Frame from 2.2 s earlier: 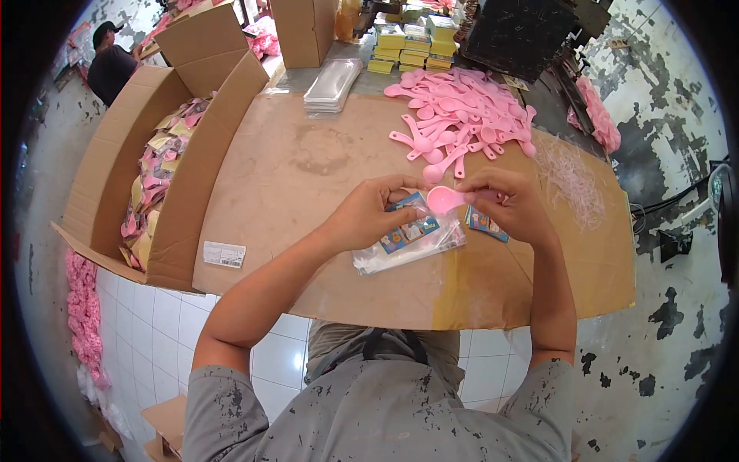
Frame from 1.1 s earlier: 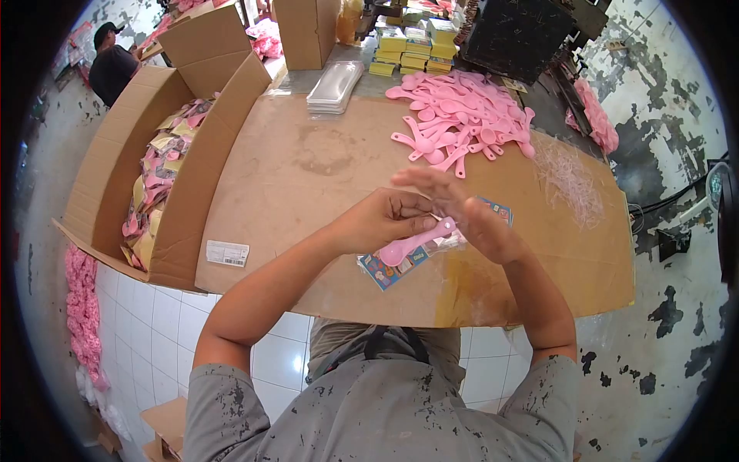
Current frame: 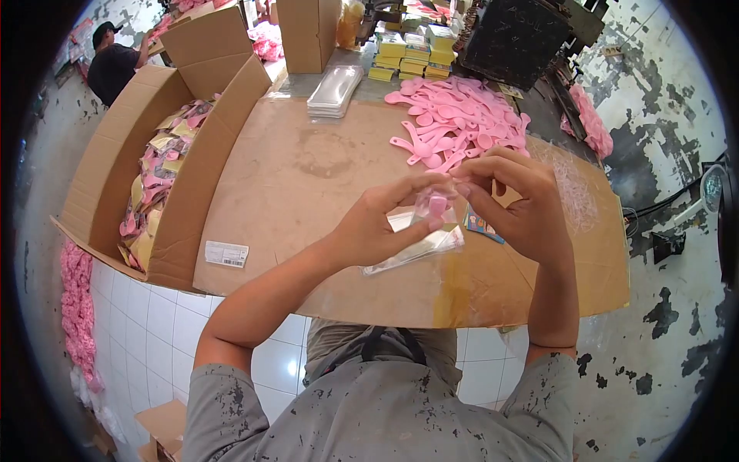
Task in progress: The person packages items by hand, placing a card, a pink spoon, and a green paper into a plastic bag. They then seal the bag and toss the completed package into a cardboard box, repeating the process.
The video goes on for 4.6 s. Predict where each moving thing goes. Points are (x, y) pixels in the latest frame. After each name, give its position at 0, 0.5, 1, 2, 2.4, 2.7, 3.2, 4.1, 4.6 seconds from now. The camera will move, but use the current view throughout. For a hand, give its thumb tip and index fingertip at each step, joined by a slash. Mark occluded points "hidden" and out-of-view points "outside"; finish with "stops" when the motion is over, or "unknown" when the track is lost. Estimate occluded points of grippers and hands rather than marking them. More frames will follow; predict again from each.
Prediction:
pink plastic spoon: (436, 208) (430, 222) (425, 223) (426, 205) (433, 202) (441, 207) (433, 207) (433, 184) hidden
blue picture card with green back: (402, 262) (417, 254) (413, 253) (420, 231) (428, 233) (434, 239) (433, 239) (438, 217) hidden
clear plastic bag: (432, 210) (423, 238) (420, 233) (422, 221) (429, 223) (435, 230) (433, 231) (437, 208) hidden
left hand: (435, 224)/(445, 180) (430, 216)/(435, 176) (428, 218)/(440, 186) (420, 198)/(425, 191) (416, 199)/(428, 187) (420, 205)/(435, 195) (424, 205)/(432, 194) (421, 207)/(425, 200) (384, 163)/(381, 145)
right hand: (468, 189)/(463, 175) (446, 188)/(443, 169) (498, 163)/(496, 156) (443, 205)/(438, 189) (454, 198)/(449, 191) (463, 200)/(454, 198) (458, 205)/(450, 196) (460, 201)/(453, 176) (497, 218)/(496, 201)

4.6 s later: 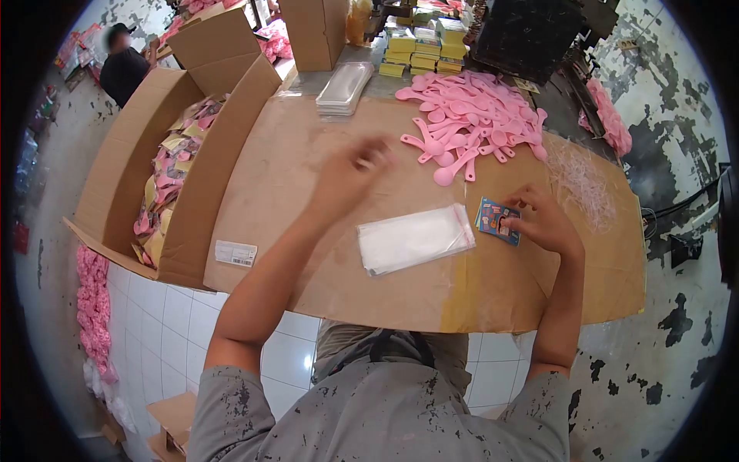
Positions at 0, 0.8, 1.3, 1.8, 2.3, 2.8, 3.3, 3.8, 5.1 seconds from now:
pink plastic spoon: (456, 165) (456, 165) (456, 165) (456, 165) (456, 165) (460, 181) (464, 197) (458, 208) (454, 211)
blue picture card with green back: (499, 219) (493, 191) (484, 196) (477, 210) (430, 234) (410, 224) (415, 224) (410, 242) (411, 247)
clear plastic bag: (415, 238) (421, 232) (417, 235) (421, 230) (429, 233) (420, 219) (423, 221) (423, 233) (425, 236)
left hand: (390, 162)/(389, 144) (421, 215)/(422, 204) (433, 214)/(431, 181) (433, 218)/(432, 184) (435, 222)/(439, 193) (429, 203)/(433, 188) (431, 203)/(436, 190) (434, 214)/(439, 204) (434, 216)/(442, 206)
right hand: (510, 220)/(509, 201) (499, 201)/(498, 191) (489, 203)/(487, 183) (485, 211)/(476, 188) (462, 219)/(454, 204) (481, 162)/(476, 153) (493, 188)/(490, 185) (474, 189)/(467, 183) (466, 192)/(453, 169)

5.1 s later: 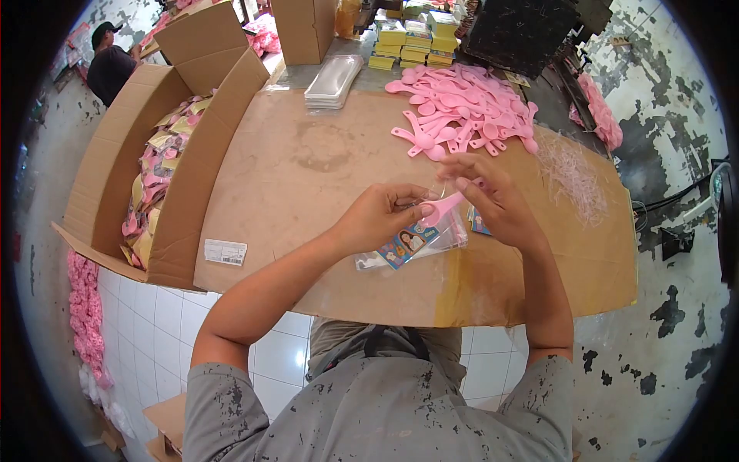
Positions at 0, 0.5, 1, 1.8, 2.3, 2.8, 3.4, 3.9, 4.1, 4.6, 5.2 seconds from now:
pink plastic spoon: (448, 204) (416, 248) (434, 210) (430, 220) hidden hidden hidden hidden hidden hidden hidden
blue picture card with green back: (408, 243) (416, 269) (437, 234) (414, 248) (424, 230) (427, 233) (427, 234) (426, 234) (428, 231) (428, 222) (436, 228)
clear plastic bag: (418, 231) (424, 252) (434, 215) (420, 233) (429, 215) (432, 214) (431, 217) (430, 217) (431, 214) (429, 219) (436, 226)
left hand: (427, 210)/(435, 200) (431, 223)/(449, 206) (433, 214)/(445, 180) (428, 217)/(436, 178) (425, 195)/(430, 178) (422, 200)/(426, 197) (422, 197)/(426, 194) (421, 200)/(425, 195) (421, 195)/(426, 189) (419, 189)/(426, 185) (422, 199)/(433, 189)
right hand: (459, 185)/(446, 163) (463, 223)/(449, 206) (461, 192)/(460, 174) (481, 162)/(485, 154) (594, 188)/(599, 169) (598, 185)/(598, 174) (606, 178)/(597, 182) (595, 185)/(601, 184) (557, 176)/(551, 165) (448, 199)/(442, 188) (465, 202)/(454, 196)

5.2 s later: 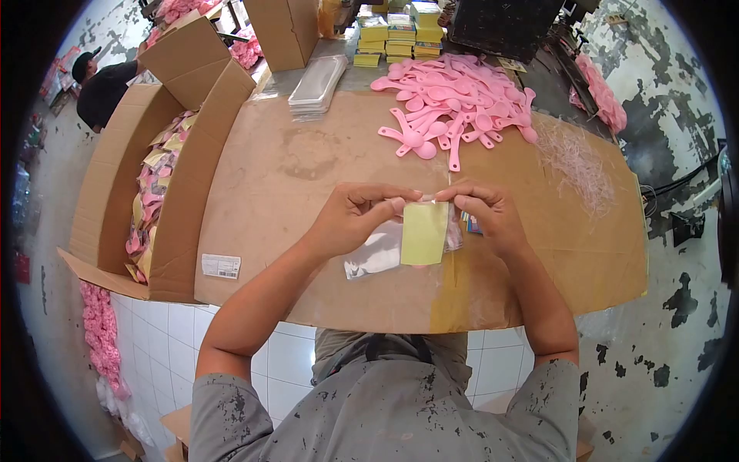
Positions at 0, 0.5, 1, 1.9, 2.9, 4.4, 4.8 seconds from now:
blue picture card with green back: (424, 233) (422, 231) (422, 211) hidden hidden hidden hidden
clear plastic bag: (424, 231) (422, 228) (422, 212) hidden hidden hidden hidden
pink plastic spoon: (455, 149) (455, 149) (455, 149) (455, 149) (455, 149) (445, 201) (397, 239)
blue picture card with green back: (475, 223) (475, 223) (475, 223) (486, 210) (457, 201) (389, 238) (385, 259)
clear plastic bag: (386, 249) (386, 249) (386, 249) (404, 237) (395, 234) (405, 227) (404, 242)
left hand: (405, 204)/(417, 193) (405, 202)/(416, 192) (406, 208)/(414, 194) (410, 216)/(411, 200) (412, 208)/(411, 182) (411, 209)/(419, 197) (413, 213)/(425, 205)
right hand: (454, 203)/(442, 198) (444, 206)/(437, 182) (452, 206)/(442, 178) (503, 208)/(502, 199) (466, 199)/(467, 173) (475, 187)/(465, 181) (440, 226)/(415, 171)

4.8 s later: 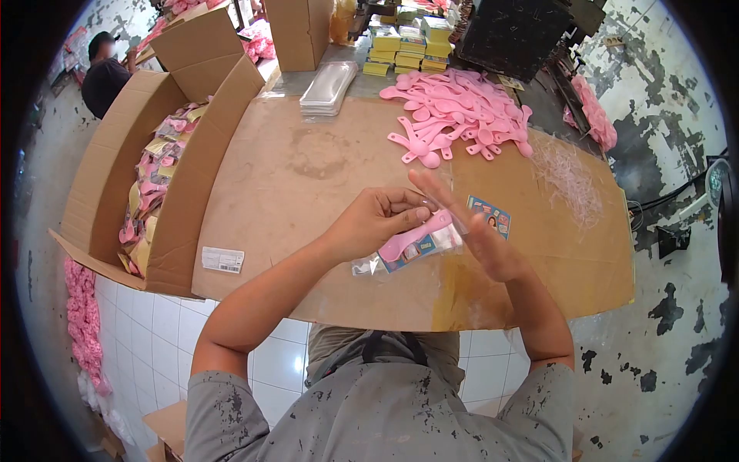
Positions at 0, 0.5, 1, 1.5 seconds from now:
pink plastic spoon: (413, 236) (414, 253) (438, 215) hidden
blue picture card with green back: (409, 251) (414, 257) (433, 248) (418, 259)
clear plastic bag: (416, 240) (417, 245) (435, 230) (423, 243)
left hand: (426, 214)/(435, 208) (423, 214)/(440, 196) (424, 215)/(435, 183) (418, 223)/(429, 191)
right hand: (455, 224)/(431, 174) (447, 204)/(445, 198) (465, 166)/(461, 150) (439, 195)/(442, 178)

